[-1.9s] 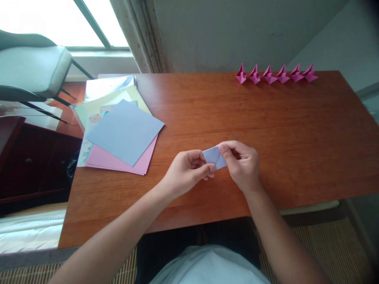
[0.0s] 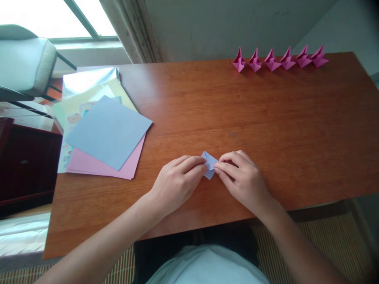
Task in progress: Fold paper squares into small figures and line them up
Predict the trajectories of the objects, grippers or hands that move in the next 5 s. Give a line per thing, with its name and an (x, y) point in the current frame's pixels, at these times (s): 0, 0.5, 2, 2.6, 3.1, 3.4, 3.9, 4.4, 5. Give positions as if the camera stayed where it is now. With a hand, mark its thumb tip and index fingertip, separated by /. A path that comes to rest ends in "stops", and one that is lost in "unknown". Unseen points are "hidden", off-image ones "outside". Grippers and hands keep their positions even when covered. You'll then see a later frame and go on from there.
left hand: (203, 172)/(207, 170) (200, 170)/(205, 168) (201, 159)/(204, 160) (203, 160)/(207, 155) (199, 160)/(206, 154) (200, 160)/(206, 155) (196, 162)/(193, 166) (195, 160)/(193, 165) (196, 160)/(196, 161)
right hand: (218, 169)/(213, 170) (217, 164)/(213, 167) (212, 156)/(214, 162) (208, 158)/(211, 157) (230, 157)/(218, 155) (210, 157)/(210, 153) stops

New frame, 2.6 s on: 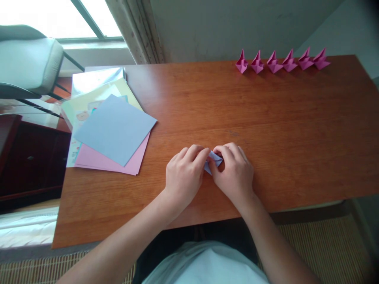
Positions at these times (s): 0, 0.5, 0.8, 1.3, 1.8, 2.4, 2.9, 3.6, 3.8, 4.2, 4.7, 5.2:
left hand: (205, 158)/(210, 153) (202, 158)/(209, 153) (202, 158)/(209, 153) (198, 160)/(196, 163) (197, 158)/(195, 163) (198, 158)/(198, 159) (206, 161)/(199, 160) (200, 158)/(200, 158) (200, 158)/(199, 160) (201, 158)/(200, 158) (200, 157)/(199, 158) (195, 159)/(200, 159)
right hand: (210, 156)/(213, 155) (232, 155)/(220, 153) (212, 156)/(213, 152) (210, 157)/(213, 152) (211, 157)/(212, 152) (211, 157)/(212, 152) (212, 156)/(212, 152) (210, 159)/(210, 151) (209, 161)/(209, 151) (217, 162)/(210, 151) (219, 158)/(210, 150) (220, 158)/(210, 150)

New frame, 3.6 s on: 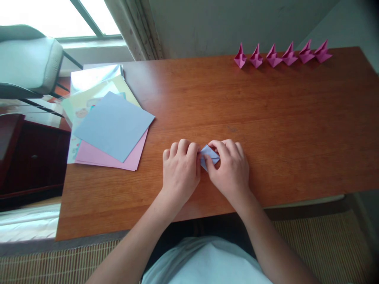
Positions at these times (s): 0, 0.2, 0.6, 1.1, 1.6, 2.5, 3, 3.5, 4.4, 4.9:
right hand: (208, 155)/(208, 148) (206, 157)/(207, 147) (214, 158)/(207, 147) (216, 154)/(207, 146) (217, 154)/(207, 146) (217, 154)/(207, 146) (213, 155)/(207, 147) (209, 154)/(207, 146) (210, 155)/(208, 145) (219, 156)/(218, 154)

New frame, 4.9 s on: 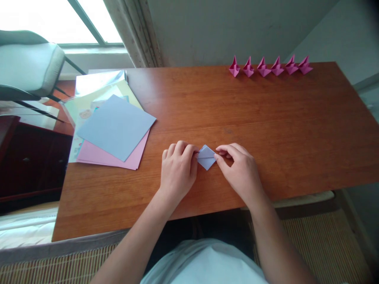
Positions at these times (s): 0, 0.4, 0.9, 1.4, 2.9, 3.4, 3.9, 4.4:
left hand: (196, 153)/(197, 154) (200, 156)/(199, 150) (209, 164)/(207, 153) (208, 163)/(205, 157) (207, 160)/(206, 154) (203, 156)/(207, 152) (199, 152)/(200, 153) (199, 153)/(199, 143)
right hand: (217, 155)/(216, 153) (219, 158)/(216, 160) (219, 162)/(216, 153) (214, 162)/(212, 159) (216, 161)/(213, 165) (211, 162)/(204, 151) (226, 158)/(225, 174) (219, 163)/(209, 155)

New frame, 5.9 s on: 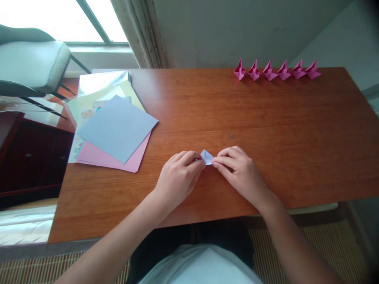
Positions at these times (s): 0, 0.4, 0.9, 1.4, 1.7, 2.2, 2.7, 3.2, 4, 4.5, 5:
left hand: (201, 166)/(205, 165) (199, 158)/(204, 154) (197, 158)/(204, 154) (198, 158)/(203, 154) (196, 161)/(199, 160) (196, 165)/(198, 166) (195, 164)/(197, 165) (201, 160)/(204, 159) (199, 155)/(203, 155) stops
right hand: (215, 163)/(211, 165) (212, 157)/(212, 159) (211, 154)/(211, 159) (210, 153)/(211, 159) (211, 155)/(212, 160) (215, 167)/(211, 167) (215, 165)/(212, 167) (214, 161)/(211, 164) (212, 154)/(212, 158) (211, 153)/(210, 157) (211, 156)/(210, 154)

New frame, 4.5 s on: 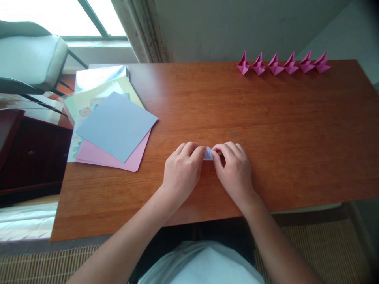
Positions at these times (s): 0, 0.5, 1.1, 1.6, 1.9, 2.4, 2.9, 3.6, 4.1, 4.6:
left hand: (201, 155)/(203, 154) (201, 154)/(204, 153) (201, 153)/(204, 154) (202, 153)/(204, 153) (204, 177)/(213, 161) (221, 192)/(220, 168) (220, 195)/(217, 168) (220, 200)/(220, 168) (211, 195)/(215, 170) (200, 160)/(202, 158)
right hand: (213, 152)/(212, 155) (212, 155)/(211, 153) (212, 150)/(214, 156) (212, 150)/(214, 156) (212, 149)/(215, 154) (213, 148)/(215, 153) (214, 149)/(215, 153) (214, 148)/(215, 153) (213, 149)/(215, 153) (224, 152)/(218, 154)

